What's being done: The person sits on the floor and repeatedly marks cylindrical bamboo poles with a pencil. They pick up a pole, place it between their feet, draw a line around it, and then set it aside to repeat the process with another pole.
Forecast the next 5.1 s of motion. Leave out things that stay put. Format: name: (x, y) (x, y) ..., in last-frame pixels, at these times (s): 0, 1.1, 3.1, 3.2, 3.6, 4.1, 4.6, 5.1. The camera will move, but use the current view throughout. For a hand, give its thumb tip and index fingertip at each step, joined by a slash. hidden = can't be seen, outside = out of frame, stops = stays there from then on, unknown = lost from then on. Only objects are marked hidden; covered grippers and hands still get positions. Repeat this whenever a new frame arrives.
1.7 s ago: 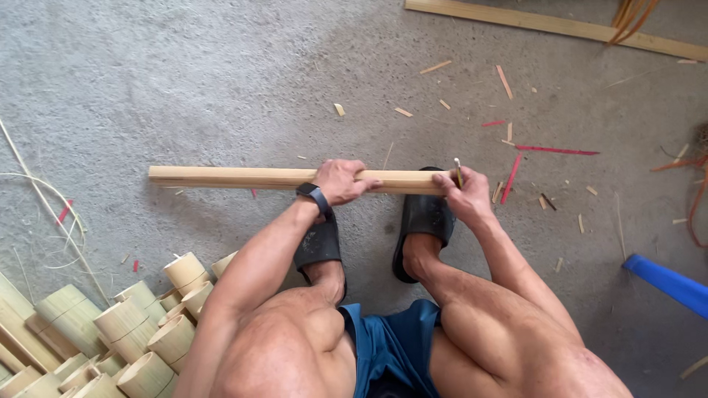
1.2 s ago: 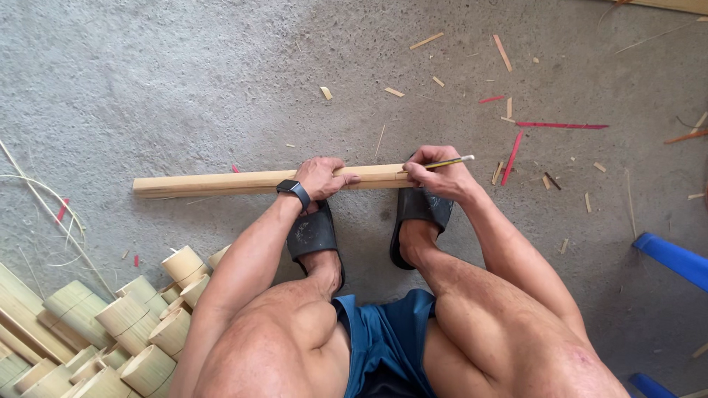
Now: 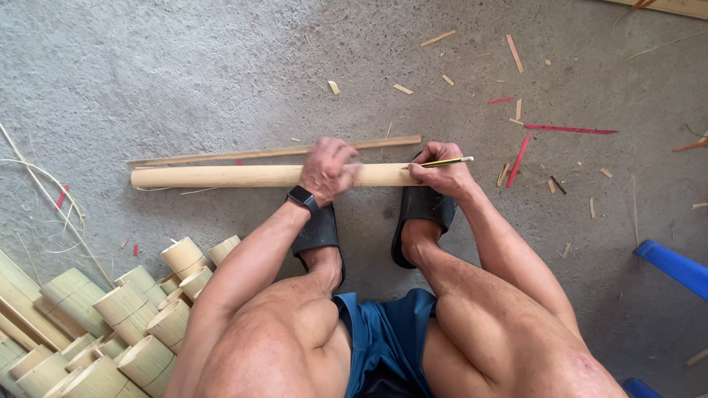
yellow and black pencil: (440, 163) (444, 163) (538, 62) (551, 34) outside (527, 80) (464, 146) (464, 138)
thin bamboo measuring strip: (277, 151) (277, 151) (277, 151) (277, 151) (277, 151) (277, 151) (277, 151) (249, 154)
bamboo pole: hidden hidden hidden hidden outside outside (381, 156) (340, 173)
left hand: (358, 166)/(353, 157) (358, 185)/(365, 158) unknown
right hand: (412, 167)/(419, 168) (413, 171)/(419, 171) (516, 49)/(494, 64) (533, 24)/(518, 31) outside (528, 78)/(560, 27) (454, 135)/(462, 129) (377, 136)/(379, 123)

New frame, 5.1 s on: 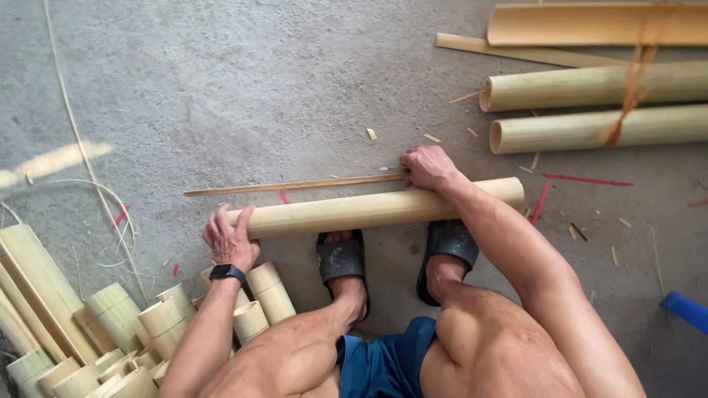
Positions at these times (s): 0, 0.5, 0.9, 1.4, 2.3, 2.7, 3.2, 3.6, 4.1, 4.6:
yellow and black pencil: (485, 181) (485, 175) (461, 208) (424, 196) (413, 200) (484, 206) (472, 203) (477, 205) (472, 197) (470, 192)
thin bamboo measuring strip: (301, 185) (341, 179) (329, 194) (342, 189) (336, 194) (322, 201) (306, 196) (308, 186) (307, 166) (307, 166)
bamboo pole: (371, 210) (362, 198) (353, 207) (362, 193) (356, 192) (343, 199) (335, 198) (338, 200) (332, 201) (326, 204)
left hand: (252, 244)/(249, 210) (241, 195)/(214, 182) (234, 188)/(218, 183) (224, 185)/(213, 185) (362, 209)/(375, 175) (323, 210)/(338, 183) (320, 211)/(335, 182) (343, 196)/(341, 184) (362, 216)/(374, 186) (366, 218)/(375, 186)
right hand: (406, 179)/(408, 167) (476, 181)/(475, 167) (467, 211)/(454, 196) (435, 198)/(420, 190) (424, 201)/(415, 192) (456, 203)/(452, 208) (439, 201)/(447, 205) (446, 202)/(452, 205) (440, 197)/(446, 198) (439, 195)/(444, 197)

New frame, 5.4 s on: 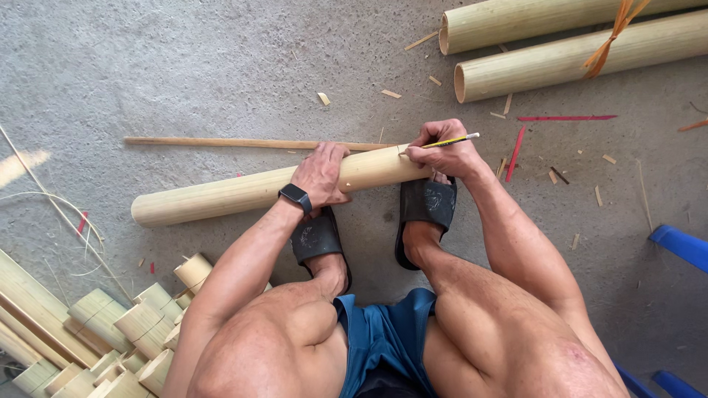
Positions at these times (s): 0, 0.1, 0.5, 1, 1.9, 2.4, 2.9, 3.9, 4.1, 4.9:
yellow and black pencil: (441, 144) (442, 143) (442, 144) (442, 145) (442, 144) (443, 144) (445, 146) (440, 165) (442, 165) (574, 89)
bamboo pole: (292, 185) (293, 184) (292, 186) (291, 185) (291, 182) (290, 181) (290, 180) (76, 394) outside hidden
bamboo pole: (584, 57) (584, 57) (584, 57) (584, 57) (584, 57) (584, 57) (584, 57) (584, 57) (584, 57) (613, 69)
left hand: (346, 196)/(344, 155) (347, 192)/(345, 155) (351, 195)/(345, 155) (350, 191)/(345, 156) (352, 196)/(348, 153) (351, 190)/(348, 151) (353, 190)/(352, 153) (103, 381)/(9, 383) outside (249, 203)/(231, 161)
right hand: (410, 152)/(416, 154) (410, 153)/(415, 154) (410, 154)/(415, 155) (410, 154)/(416, 157) (411, 154)/(415, 155) (412, 157)/(416, 158) (412, 161)/(416, 160) (406, 164)/(414, 168) (409, 165)/(417, 168) (532, 78)/(533, 95)

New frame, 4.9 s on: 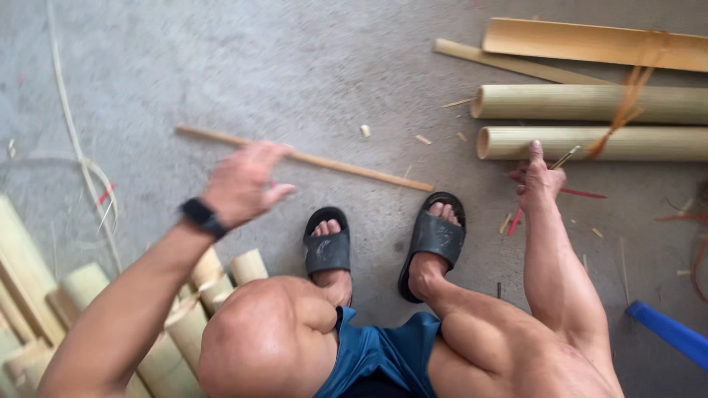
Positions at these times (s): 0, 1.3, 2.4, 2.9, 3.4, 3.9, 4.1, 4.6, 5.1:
yellow and black pencil: (565, 157) (393, 172) (472, 220) (422, 201) (435, 207) (468, 199) stops
thin bamboo measuring strip: (306, 158) (299, 153) (352, 188) (352, 184) (319, 189) (305, 189) (305, 188) (304, 187) (305, 151)
bamboo pole: (597, 143) (385, 202) (355, 201) (375, 193) (358, 188) (344, 179) stops
left hand: (290, 190)/(286, 150) (301, 216)/(290, 179) (242, 176)/(232, 169) (240, 171)/(223, 161) (344, 215)/(359, 184) (302, 204)/(319, 171) (303, 205)/(319, 172) (319, 210)/(321, 172) (369, 221)/(375, 181)
right hand: (533, 142)/(532, 158) (406, 182)/(406, 171) (474, 216)/(463, 206) (424, 204)/(416, 195) (441, 199)/(439, 192) (437, 201)/(439, 200) stops

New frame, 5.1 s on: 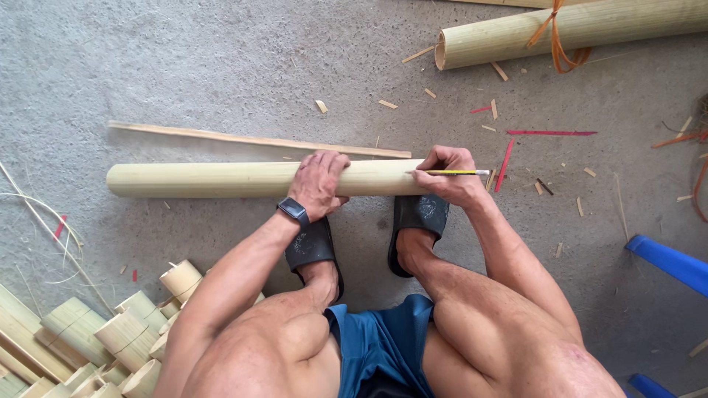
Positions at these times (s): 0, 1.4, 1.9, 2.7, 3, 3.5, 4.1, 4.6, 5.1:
yellow and black pencil: (449, 172) (443, 161) (443, 159) (441, 158) (441, 159) (441, 159) (447, 153) (460, 158) (458, 174)
bamboo pole: (297, 179) (290, 187) (291, 188) (290, 188) (289, 189) (289, 188) (288, 186) (41, 362) outside
left hand: (346, 204)/(346, 162) (347, 201)/(345, 162) (349, 199)/(347, 161) (348, 200)/(348, 164) (348, 198)/(349, 164) (350, 199)/(350, 166) (352, 196)/(354, 159) (175, 261)/(101, 206) outside
right hand: (414, 174)/(421, 174) (412, 168)/(417, 168) (412, 166)/(415, 166) (409, 167)/(415, 168) (412, 172)/(416, 170) (411, 173)/(416, 172) (409, 167)/(416, 168) (428, 153)/(437, 155) (424, 171)/(434, 177)

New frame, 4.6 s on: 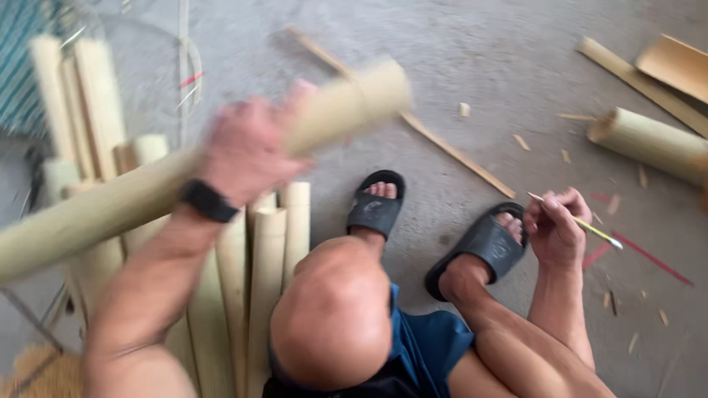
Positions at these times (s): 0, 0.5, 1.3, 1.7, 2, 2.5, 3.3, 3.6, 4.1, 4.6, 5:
yellow and black pencil: (580, 222) (555, 236) (676, 184) outside (536, 225) (482, 198) (542, 260) (567, 220) (575, 206) (574, 201) (542, 188)
thin bamboo measuring strip: (407, 117) (407, 117) (407, 117) (407, 117) (407, 117) (394, 113) (407, 224) (448, 168) (438, 146) (441, 146) (428, 144)
bamboo pole: (188, 175) (75, 354) hidden hidden hidden hidden hidden hidden hidden hidden hidden
bamboo pole: (655, 144) (655, 144) (655, 144) outside (654, 187) (434, 121) (469, 177) (484, 158) (463, 149) (466, 151) (478, 158)
left hand: (310, 163)/(305, 84) (99, 307)/(33, 294) (116, 187)/(81, 176) (385, 144)/(395, 90) (506, 212)/(507, 175) (346, 129)/(365, 94) (367, 162)/(396, 136) (377, 116)/(379, 95) (330, 102)/(308, 84) (325, 95)/(312, 88) (319, 92)/(308, 89)
right hand: (550, 202)/(556, 208) (522, 217)/(528, 227) (655, 170)/(636, 178) (682, 162)/(667, 177) (510, 220)/(495, 227) (500, 207)/(504, 191) (545, 270)/(544, 252) (579, 227)/(571, 211) (571, 212)/(571, 197) (568, 206)/(566, 191) (556, 198)/(544, 180)

